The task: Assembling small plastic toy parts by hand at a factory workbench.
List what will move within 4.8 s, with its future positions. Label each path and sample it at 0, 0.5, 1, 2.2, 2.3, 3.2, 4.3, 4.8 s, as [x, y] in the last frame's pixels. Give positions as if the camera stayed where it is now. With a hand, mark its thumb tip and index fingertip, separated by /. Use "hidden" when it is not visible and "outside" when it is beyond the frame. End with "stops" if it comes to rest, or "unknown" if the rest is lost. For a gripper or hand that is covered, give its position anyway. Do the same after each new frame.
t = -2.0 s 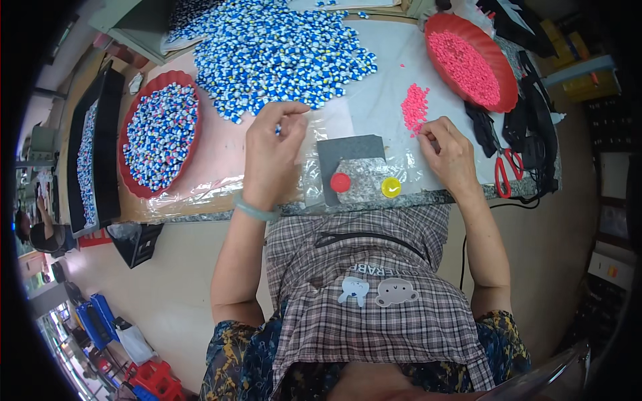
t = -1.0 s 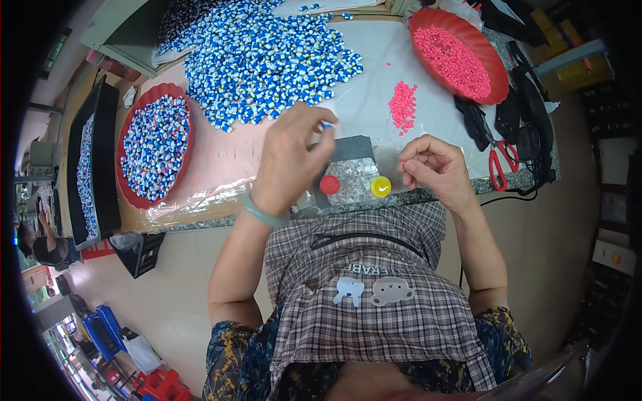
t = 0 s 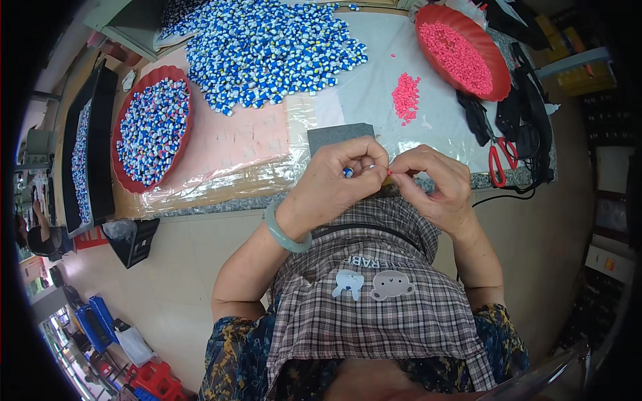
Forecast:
blue and white toy body: [370, 167] [375, 172] [363, 169] [383, 172] [384, 172] [384, 179] hidden hidden
tiny pink plastic part: [389, 172] [403, 167] [394, 179] [408, 172] [408, 172] [390, 175] hidden hidden
left hand: [381, 175]/[381, 173] [373, 170]/[385, 163] [355, 166]/[366, 163] [380, 181]/[383, 163] [380, 182]/[384, 164] [381, 184]/[389, 168] [288, 107]/[291, 104] [320, 93]/[317, 87]
right hand: [396, 174]/[398, 167] [409, 169]/[412, 161] [403, 178]/[403, 171] [409, 171]/[407, 168] [409, 172]/[407, 168] [393, 180]/[396, 169] [411, 126]/[413, 122] [414, 134]/[418, 133]

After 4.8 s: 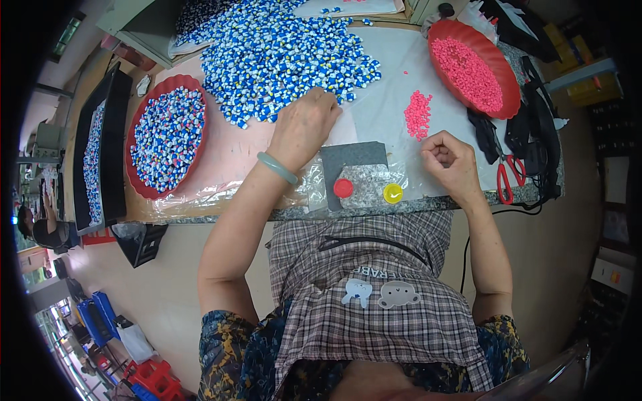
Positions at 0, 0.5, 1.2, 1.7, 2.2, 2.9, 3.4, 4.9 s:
blue and white toy body: hidden hidden hidden [329, 149] [365, 197] [356, 199] [349, 201] [356, 204]
blue and white toy body: hidden hidden [332, 121] [345, 138] [383, 192] [366, 197] [370, 182] [387, 189]
tiny pink plastic part: hidden [419, 151] [418, 158] [413, 177] [399, 192] [399, 198] [405, 197] [394, 190]
left hand: [334, 110]/[331, 104] [326, 105]/[325, 102] [330, 123]/[328, 118] [357, 143]/[354, 139] [392, 196]/[390, 191] [396, 197]/[394, 197] [364, 176]/[381, 177] [386, 198]/[391, 179]
right hand: [425, 153]/[428, 151] [422, 157]/[421, 150] [421, 161]/[418, 155] [418, 178]/[421, 167] [403, 196]/[407, 186] [403, 198]/[407, 190] [410, 199]/[412, 192] [400, 190]/[403, 186]

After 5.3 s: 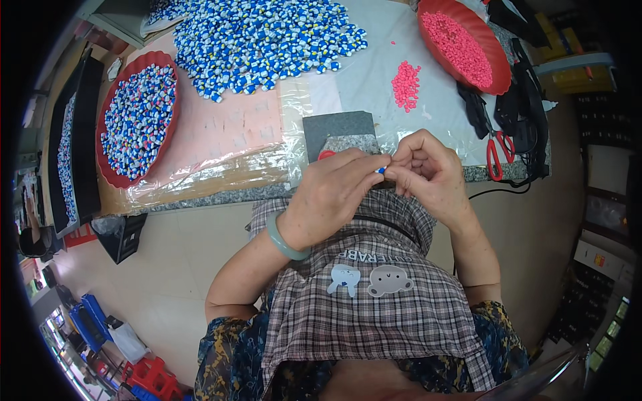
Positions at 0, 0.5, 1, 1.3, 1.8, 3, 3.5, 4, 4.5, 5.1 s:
blue and white toy body: [321, 163] [287, 140] [308, 137] [320, 135] [341, 133] hidden [326, 155] [322, 160] [341, 162] [341, 167]
blue and white toy body: [381, 169] [280, 131] [307, 128] [323, 126] [349, 125] [362, 154] [341, 151] [338, 156] [355, 157] [354, 159]
blue and white toy body: hidden hidden hidden hidden [377, 132] [394, 171] [370, 155] [368, 159] [382, 156] [379, 155]
tiny pink plastic part: hidden hidden hidden [400, 119] [405, 135] [405, 157] [393, 170] [394, 165] [395, 160] [386, 157]
left hand: [380, 175]/[389, 157] [272, 103]/[292, 110] [334, 72]/[332, 63] [337, 69]/[332, 61] [367, 129]/[377, 130] [396, 154]/[397, 158] [361, 154]/[370, 143] [362, 159]/[367, 152] [380, 162]/[379, 154] [379, 161]/[378, 150]
right hand: [391, 170]/[397, 155] [414, 114]/[418, 109] [410, 118]/[409, 112] [410, 122]/[409, 114] [409, 140]/[412, 135] [408, 159]/[413, 150] [402, 170]/[402, 164] [405, 167]/[403, 162] [399, 162]/[401, 156] [394, 157]/[397, 154]

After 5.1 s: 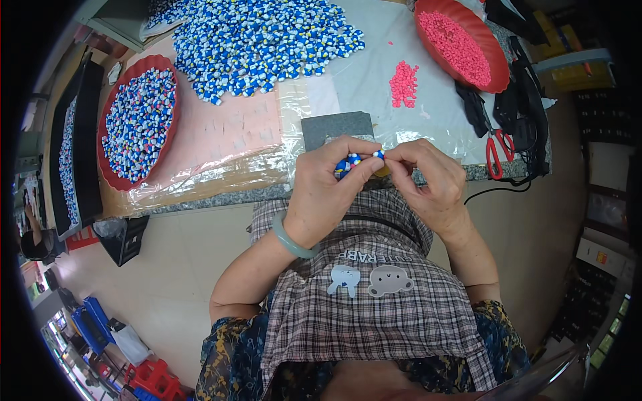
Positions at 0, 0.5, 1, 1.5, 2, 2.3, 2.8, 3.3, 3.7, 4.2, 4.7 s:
blue and white toy body: [353, 159] [357, 171] [243, 147] hidden hidden hidden hidden hidden hidden hidden hidden
blue and white toy body: [378, 155] [384, 163] [249, 132] hidden hidden hidden hidden hidden hidden hidden hidden
blue and white toy body: hidden hidden hidden hidden hidden hidden [357, 145] [363, 162] [361, 160] [360, 158] [367, 164]
tiny pink plastic part: hidden hidden hidden hidden hidden hidden [401, 155] [385, 164] stops
left hand: [378, 162]/[378, 151] [382, 170]/[383, 158] [232, 121]/[252, 109] [158, 115]/[161, 104] [254, 86]/[256, 77] [272, 97]/[276, 89] [355, 146]/[362, 138] [374, 166]/[375, 162] [382, 168]/[383, 164] [352, 158]/[363, 144] [361, 169]/[366, 152]
right hand: [393, 157]/[396, 154] [394, 165]/[399, 151] [408, 110]/[408, 102] [418, 109]/[419, 108] [418, 123]/[418, 122] [415, 132]/[414, 129] [403, 156]/[408, 144] [391, 168]/[395, 162] [394, 165]/[397, 163] [400, 167]/[402, 162] [402, 170]/[402, 163]

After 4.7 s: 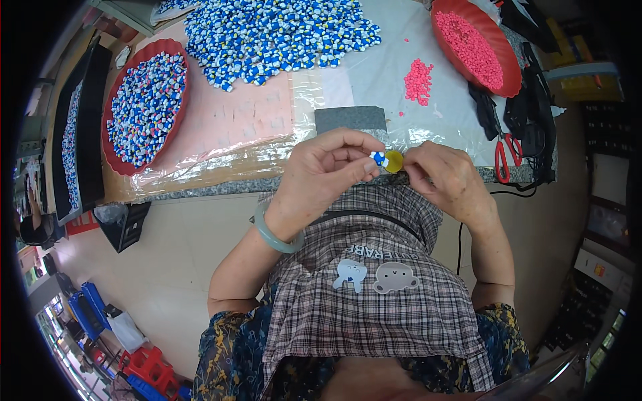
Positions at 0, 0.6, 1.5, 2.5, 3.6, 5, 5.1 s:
blue and white toy body: [379, 158] [389, 158] hidden hidden hidden [360, 156] [361, 158]
tiny pink plastic part: [401, 113] [401, 113] [401, 111] [420, 117] [414, 121] [406, 159] [406, 159]
left hand: [374, 163]/[379, 146] [384, 167]/[387, 148] [298, 106]/[310, 92] [328, 70]/[340, 61] [326, 43]/[333, 36] [396, 162]/[394, 159] [397, 163]/[399, 158]
right hand: [413, 167]/[413, 159] [403, 162]/[405, 155] [412, 116]/[410, 109] [419, 123]/[420, 119] [415, 123]/[413, 118] [408, 162]/[411, 157] [409, 160]/[414, 154]

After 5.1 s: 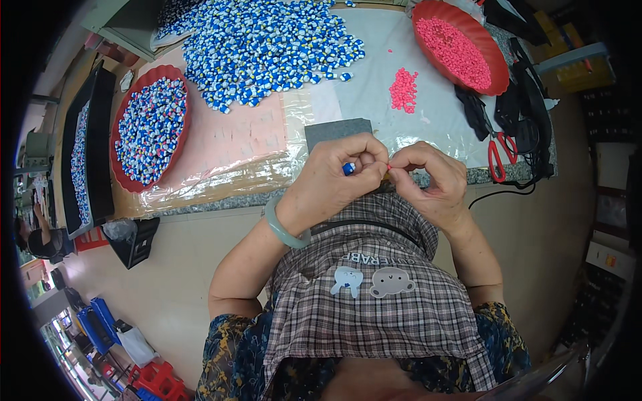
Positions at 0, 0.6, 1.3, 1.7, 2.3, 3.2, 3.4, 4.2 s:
blue and white toy body: [348, 168] [329, 171] [341, 181] [346, 181] [347, 179] hidden hidden hidden
blue and white toy body: hidden [364, 161] [376, 171] [380, 168] [379, 171] hidden hidden hidden
blue and white toy body: [345, 76] [345, 76] [345, 76] [345, 76] [345, 76] hidden hidden [380, 153]
tiny pink plastic part: hidden hidden hidden hidden hidden hidden [411, 117] [404, 150]
left hand: [382, 170]/[384, 166] [360, 169]/[366, 152] [372, 180]/[377, 164] [374, 178]/[379, 161] [368, 174]/[377, 160] [351, 84]/[345, 76] [349, 78]/[342, 75] [395, 152]/[396, 145]
right hand: [394, 166]/[397, 160] [398, 176]/[401, 169] [401, 172]/[401, 164] [392, 171]/[395, 164] [397, 170]/[399, 158] [420, 120]/[420, 114] [422, 123]/[420, 115] [410, 152]/[412, 143]

